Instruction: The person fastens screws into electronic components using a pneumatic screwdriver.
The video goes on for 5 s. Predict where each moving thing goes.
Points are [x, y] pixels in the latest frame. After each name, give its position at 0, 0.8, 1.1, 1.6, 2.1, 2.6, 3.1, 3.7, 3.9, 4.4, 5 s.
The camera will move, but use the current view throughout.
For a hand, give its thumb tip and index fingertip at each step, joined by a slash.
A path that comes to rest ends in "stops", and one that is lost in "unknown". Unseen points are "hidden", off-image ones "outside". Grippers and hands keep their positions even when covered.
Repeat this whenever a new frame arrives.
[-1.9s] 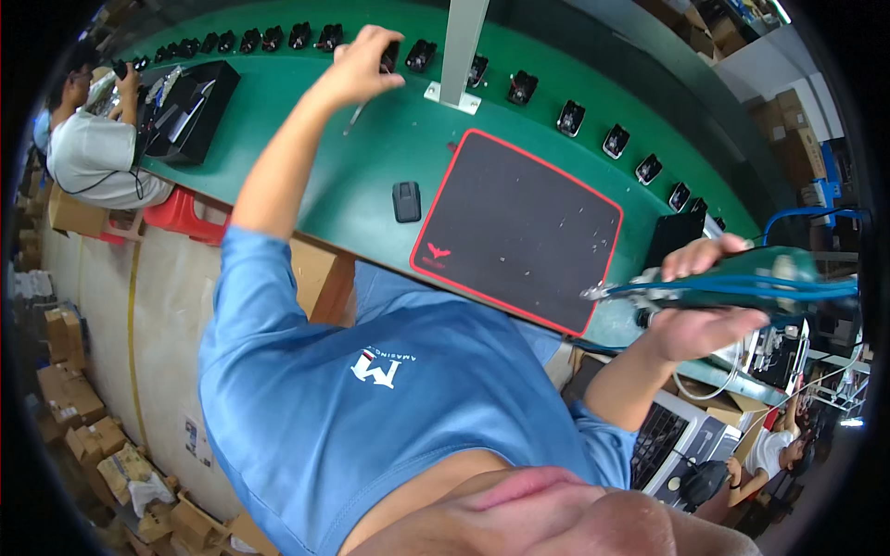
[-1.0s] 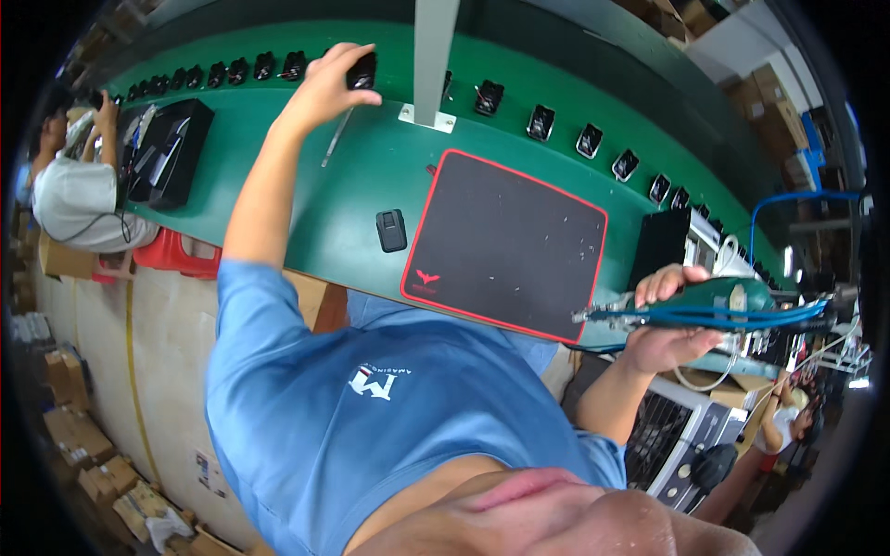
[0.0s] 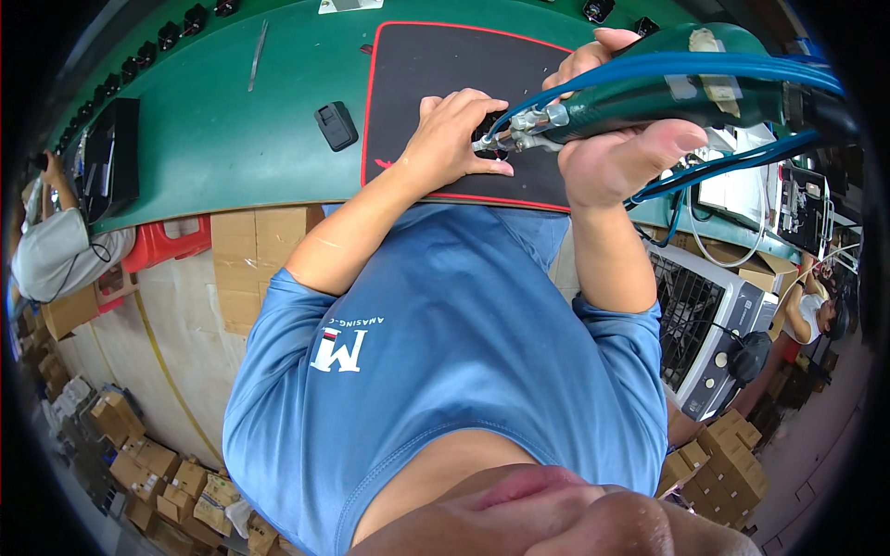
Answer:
green pneumatic screwdriver: [661, 92] [703, 90] [639, 59] [638, 66] [645, 36] [717, 132] [723, 153] [713, 84] [666, 76] [670, 105] [687, 98]
black electronic component: [491, 136] [491, 139] [491, 140] [490, 141] [482, 135] outside outside stops
black electronic component: outside outside outside outside outside outside outside [483, 130] [493, 144] stops
left hand: [507, 174]/[504, 106] [507, 175]/[507, 109] [508, 177]/[504, 109] [509, 177]/[503, 109] [500, 171]/[495, 103] [266, 5]/outside [332, 3]/outside [496, 173]/[504, 97] [504, 177]/[513, 111] stops
right hand: [716, 169]/[591, 30] [786, 200]/[669, 41] [708, 136]/[588, 3] [704, 145]/[577, 15] [712, 106]/outside [752, 182]/[675, 74] [748, 206]/[686, 100] [790, 203]/outside [740, 194]/[603, 10] [726, 216]/[610, 42] [800, 232]/[668, 8]

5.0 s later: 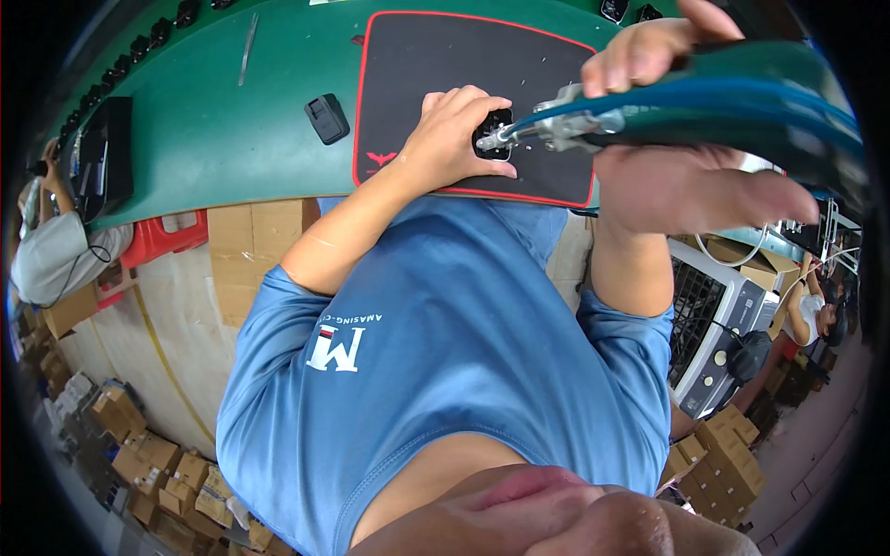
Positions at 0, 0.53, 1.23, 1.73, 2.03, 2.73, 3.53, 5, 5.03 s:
green pneumatic screwdriver: [702, 101] [653, 69] [702, 71] [722, 147] [729, 161] [710, 75] [698, 87] [667, 87] [662, 82]
black electronic component: [492, 135] [497, 141] [490, 139] outside [211, 0] stops
black electronic component: hidden hidden hidden hidden outside [456, 120] [498, 128] stops
left hand: [511, 172]/[513, 106] [515, 179]/[510, 109] [503, 173]/[510, 105] outside outside [479, 169]/[464, 77] [511, 168]/[514, 99] stops
right hand: [810, 251]/[686, 5] [741, 193]/[597, 13] [791, 169]/outside [753, 202]/[679, 85] [757, 220]/[694, 107] [767, 149]/[651, 2] [773, 192]/[668, 25] [724, 171]/[601, 32] [723, 167]/[598, 27]

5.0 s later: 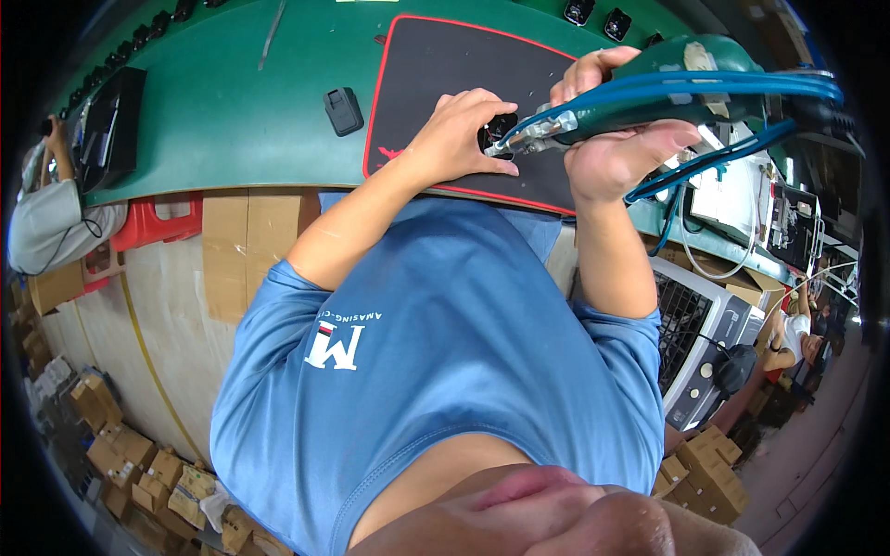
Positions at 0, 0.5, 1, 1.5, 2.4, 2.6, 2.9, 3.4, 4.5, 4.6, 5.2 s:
green pneumatic screwdriver: [656, 90] [653, 67] [675, 72] [663, 71] [775, 129] [755, 147] [713, 194] [715, 208] [670, 109] [673, 109] [660, 105]
black electronic component: [498, 136] [497, 139] [498, 140] [497, 140] [448, 121] [290, 5] outside outside hidden hidden hidden
black electronic component: outside outside outside outside outside outside outside outside [492, 141] stops
left hand: [510, 173]/[514, 109] [510, 175]/[515, 110] [510, 174]/[515, 110] [511, 174]/[514, 110] [465, 157]/[473, 89] [314, 23]/outside outside outside [504, 170]/[514, 114] stops
right hand: [710, 162]/[601, 42] [715, 145]/[616, 13] [740, 161]/[642, 18] [722, 145]/[621, 12] [854, 264]/[798, 53] [794, 204]/[723, 78] [740, 245]/[695, 143] [736, 260]/[696, 158] [714, 197]/[616, 50] [719, 201]/[617, 52] [710, 184]/[597, 46]

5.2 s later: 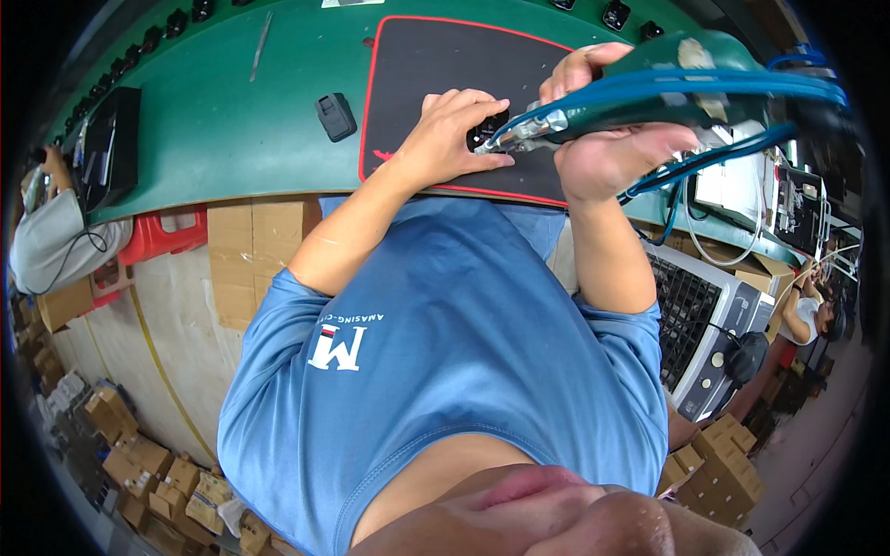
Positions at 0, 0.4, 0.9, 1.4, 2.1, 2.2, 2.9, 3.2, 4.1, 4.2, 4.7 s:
green pneumatic screwdriver: [651, 90] [681, 63] [635, 58] [708, 64] [634, 57] [635, 57] [635, 57] [634, 58] [717, 57] [711, 62] [733, 56]
black electronic component: [487, 132] [487, 135] [486, 135] [486, 135] [486, 136] [486, 136] [487, 138] [487, 139] outside outside outside
left hand: [505, 165]/[507, 106] [505, 167]/[504, 107] [506, 168]/[500, 111] [507, 166]/[505, 109] [507, 170]/[502, 111] [507, 170]/[502, 111] [507, 172]/[502, 115] [509, 171]/[504, 115] [293, 3]/outside outside [518, 137]/[573, 4]
right hand: [708, 170]/[583, 34] [778, 166]/outside [687, 131]/[569, 14] [827, 173]/outside [698, 131]/[577, 12] [696, 131]/[578, 13] [695, 123]/[577, 14] [695, 130]/[576, 14] [783, 119]/outside [768, 117]/[678, 7] [782, 191]/[759, 89]

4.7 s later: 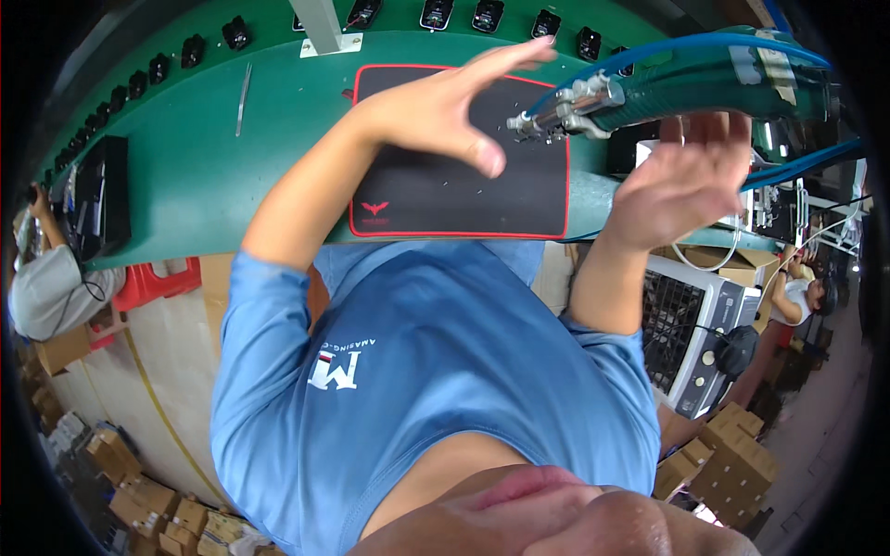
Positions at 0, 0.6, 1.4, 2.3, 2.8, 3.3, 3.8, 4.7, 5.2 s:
green pneumatic screwdriver: [695, 81] [677, 46] [665, 55] [658, 54] [680, 88] [653, 99] [645, 98] [713, 176] [670, 154]
left hand: [495, 186]/[540, 44] [607, 115]/[626, 83] [602, 125]/[623, 98] [582, 128]/[601, 90] [491, 190]/[492, 145] [482, 169]/[471, 141] [481, 173]/[481, 155] [548, 123]/[543, 77] [254, 51]/[256, 5]
right hand: [746, 208]/[723, 106] [531, 130]/[549, 122] [529, 135]/[537, 134] [585, 127]/[590, 109] [763, 138]/[702, 39] [737, 155]/[623, 38] [726, 162]/[611, 40] [759, 242]/[676, 113] [711, 197]/[636, 104]

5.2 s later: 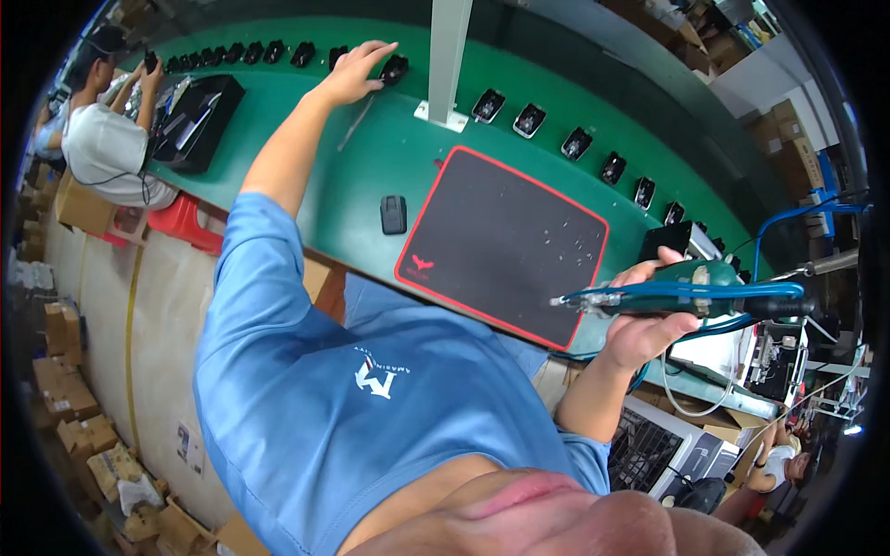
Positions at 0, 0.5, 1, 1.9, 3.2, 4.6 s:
green pneumatic screwdriver: [674, 292] [668, 290] [676, 287] [650, 234] [647, 236] [724, 290]
black electronic component: [394, 69] [376, 64] [433, 222] [512, 252] [511, 252] [420, 133]
left hand: [376, 85]/[395, 46] [388, 85]/[389, 48] [444, 252]/[460, 197] [511, 285]/[535, 237] [512, 283]/[534, 238] [433, 162]/[454, 111]
right hand: [699, 331]/[660, 247] [689, 332]/[651, 245] [704, 328]/[657, 231] [711, 288]/[634, 180] [701, 321]/[629, 188] [781, 362]/[738, 223]

